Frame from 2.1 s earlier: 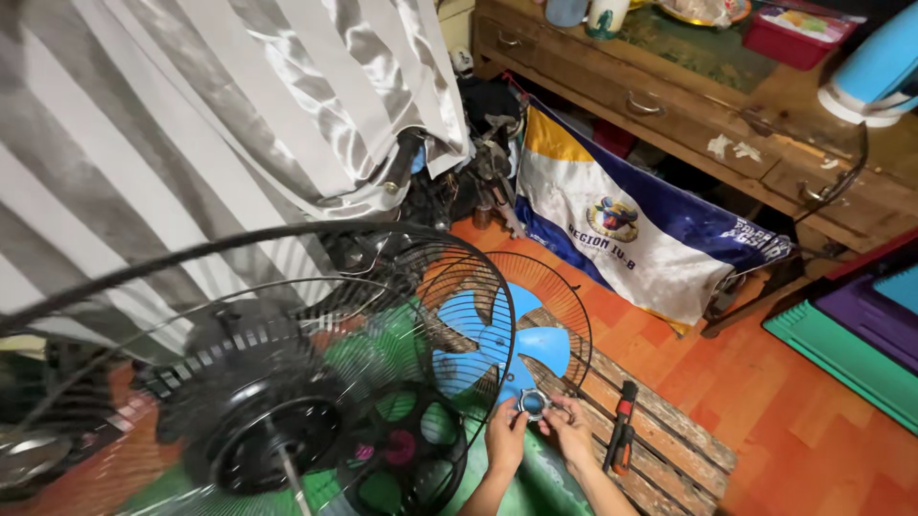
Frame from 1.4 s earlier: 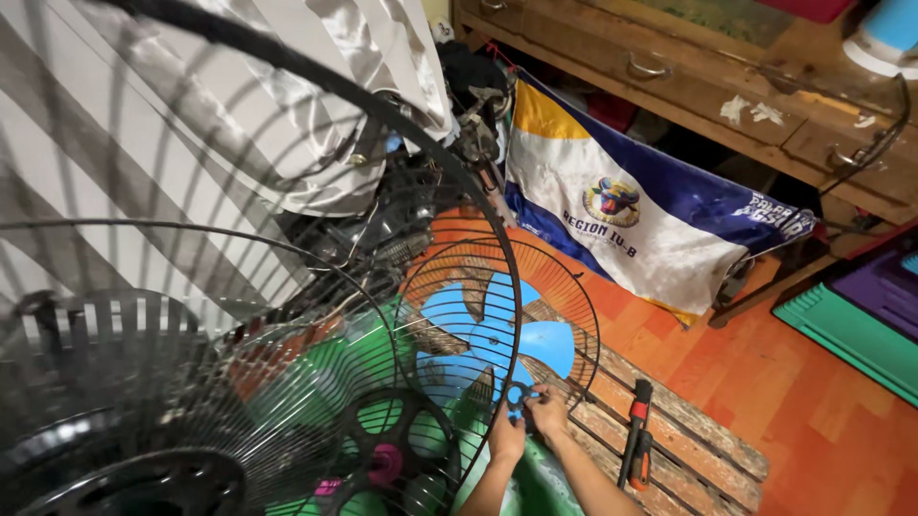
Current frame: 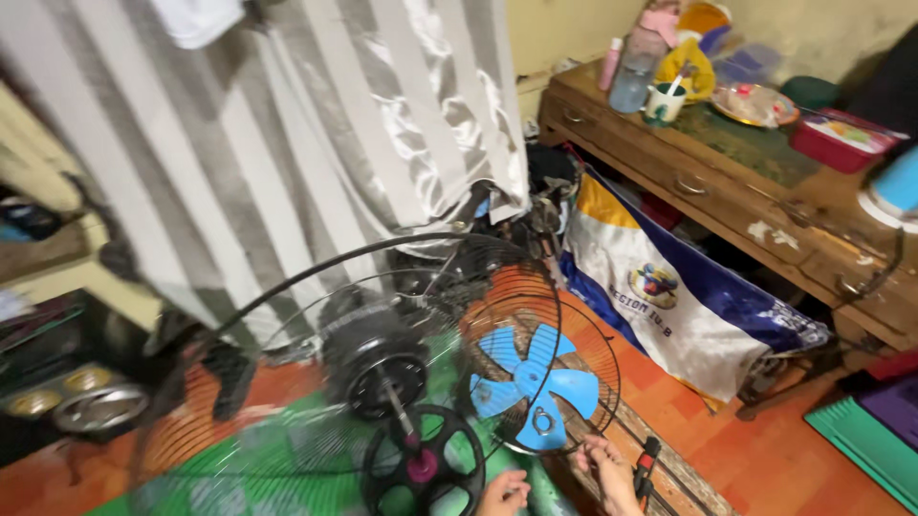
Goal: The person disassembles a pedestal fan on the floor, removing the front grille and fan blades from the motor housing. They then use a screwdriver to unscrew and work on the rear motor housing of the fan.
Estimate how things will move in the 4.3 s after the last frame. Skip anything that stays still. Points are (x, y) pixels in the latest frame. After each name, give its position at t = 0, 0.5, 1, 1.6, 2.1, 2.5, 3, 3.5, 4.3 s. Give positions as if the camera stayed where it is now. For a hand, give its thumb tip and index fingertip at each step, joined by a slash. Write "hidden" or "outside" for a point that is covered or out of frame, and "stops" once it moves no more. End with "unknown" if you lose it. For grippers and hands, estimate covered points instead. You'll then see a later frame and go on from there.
black wire rear fan grille: (366, 394) (366, 394) (366, 394) (500, 393) (509, 378) (529, 375) (551, 389) (570, 407) (690, 453)
left hand: (539, 476)/(540, 454) (463, 486)/(457, 456) outside/(285, 513) (321, 433)/(266, 408) (310, 413)/(307, 384) (316, 409)/(316, 380) (316, 428)/(315, 396) (323, 459)/(323, 428) (374, 497)/(379, 458)
right hand: (586, 434)/(577, 422) (601, 387)/(596, 376) (604, 327)/(618, 300) (604, 276)/(603, 253) (613, 265)/(595, 256) (626, 261)/(608, 254) (645, 266)/(624, 257) (665, 280)/(645, 271) (755, 308)/(730, 299)

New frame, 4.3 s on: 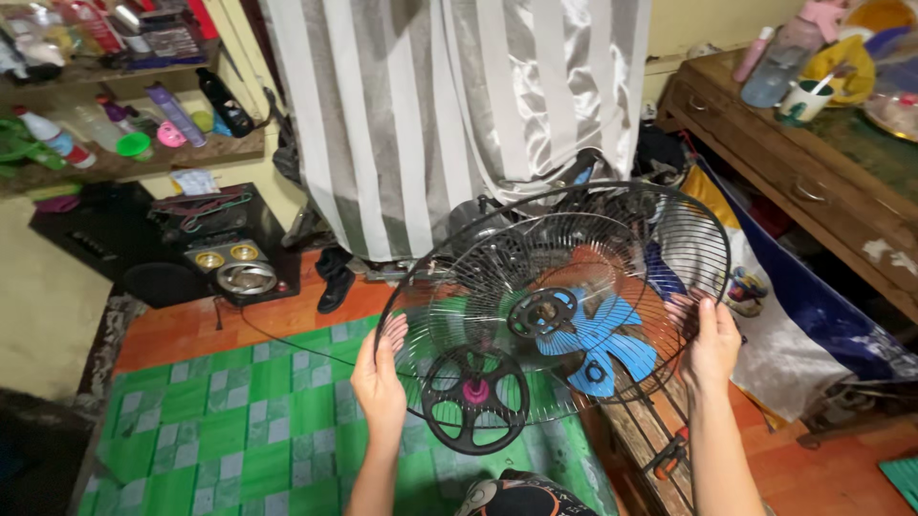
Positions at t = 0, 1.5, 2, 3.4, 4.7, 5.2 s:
black wire rear fan grille: (545, 310) (708, 398) (714, 387) (687, 367) (627, 314) (623, 321)
left hand: (383, 339)/(392, 321) (543, 347)/(552, 336) (548, 341)/(558, 333) (560, 324)/(566, 323) (533, 318)/(535, 317) (535, 325)/(534, 323)
right hand: (709, 293)/(693, 283) (905, 464)/(898, 445) (841, 494)/(830, 468) (759, 481)/(758, 470) (666, 391)/(661, 389) (660, 403)/(659, 396)

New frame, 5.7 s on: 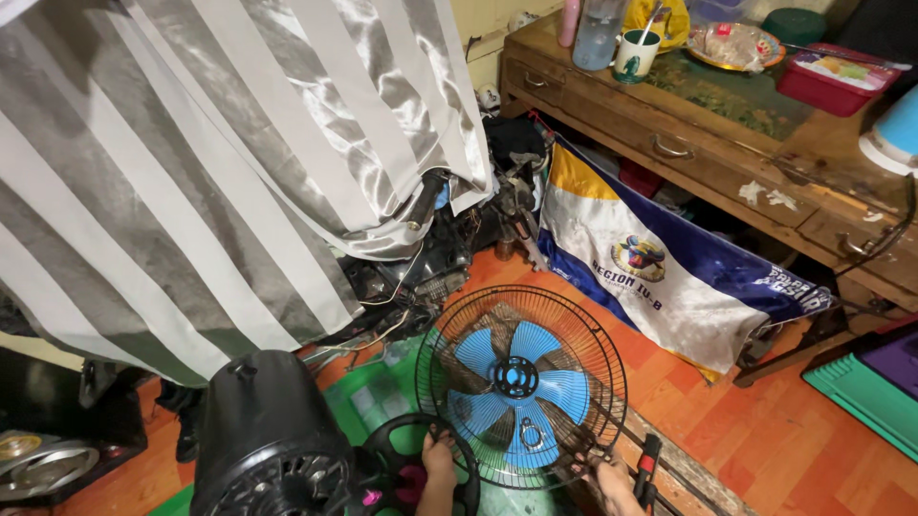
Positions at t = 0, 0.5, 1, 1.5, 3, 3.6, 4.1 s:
left hand: (444, 416)/(433, 401) (457, 421)/(442, 398) (459, 423)/(449, 404) (483, 433)/(475, 426) outside outside outside
right hand: (585, 444)/(588, 430) (578, 437)/(584, 419) (571, 428)/(576, 414) (572, 427)/(585, 423) (471, 444)/(455, 419) (550, 466)/(534, 448) (644, 496)/(629, 479)

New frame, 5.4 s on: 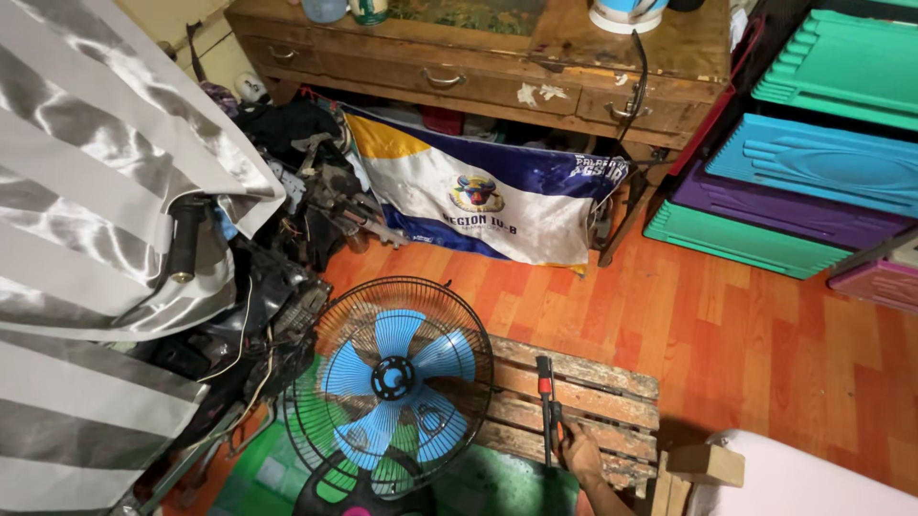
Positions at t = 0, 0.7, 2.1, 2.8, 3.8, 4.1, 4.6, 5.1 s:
black and orange screwdriver: (558, 421) (559, 413) outside outside outside outside outside outside
left hand: (527, 480)/(520, 465) (518, 486)/(510, 469) outside outside outside outside outside outside
right hand: (559, 422)/(557, 400) (541, 420)/(551, 409) outside outside outside outside outside outside

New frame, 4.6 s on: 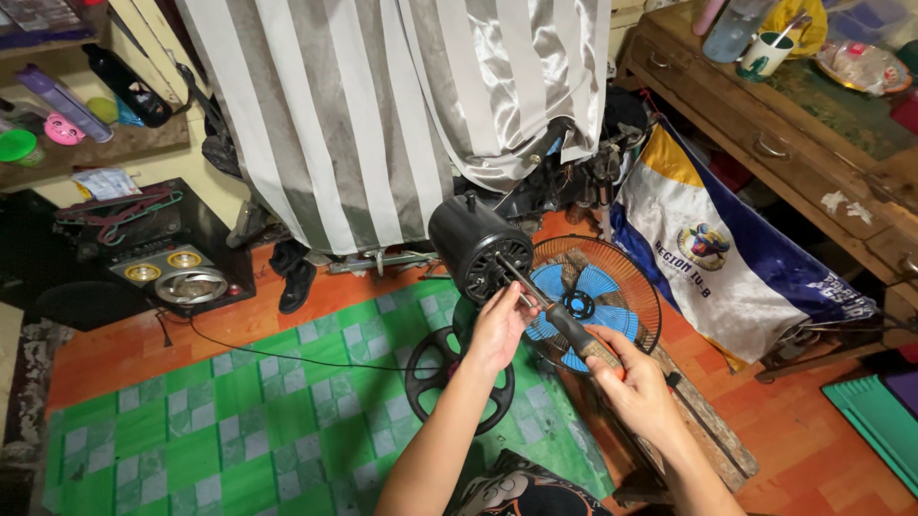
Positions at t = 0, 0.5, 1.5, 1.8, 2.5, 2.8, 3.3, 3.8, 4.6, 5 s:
black and orange screwdriver: (565, 324) (564, 321) (566, 316) (565, 311) (565, 303) (570, 299) (565, 298) stops
right hand: (592, 362)/(586, 331) (587, 363)/(590, 321) (588, 367)/(592, 315) (600, 360)/(583, 314) (593, 354)/(587, 302) (595, 335)/(595, 286) (588, 340)/(582, 301) (586, 347)/(568, 311) (573, 334)/(580, 291) (570, 339)/(589, 299)

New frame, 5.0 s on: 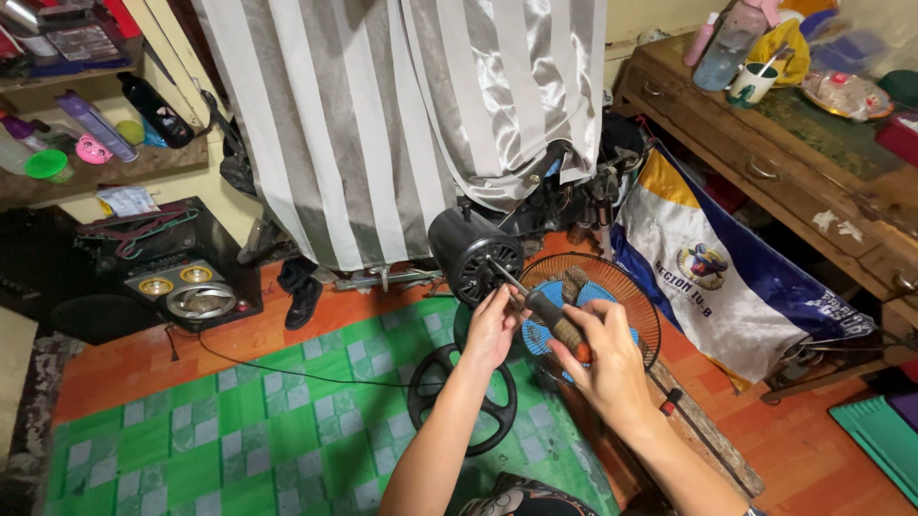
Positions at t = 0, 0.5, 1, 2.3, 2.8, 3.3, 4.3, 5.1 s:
black and orange screwdriver: (546, 311) (545, 313) (545, 309) (542, 310) (538, 308) (539, 309) (534, 313) (525, 315)
right hand: (553, 345)/(570, 305) (554, 349)/(566, 313) (565, 326)/(578, 284) (554, 343)/(583, 286) (556, 351)/(561, 305) (572, 356)/(542, 327) (548, 359)/(555, 313) (548, 368)/(527, 339)

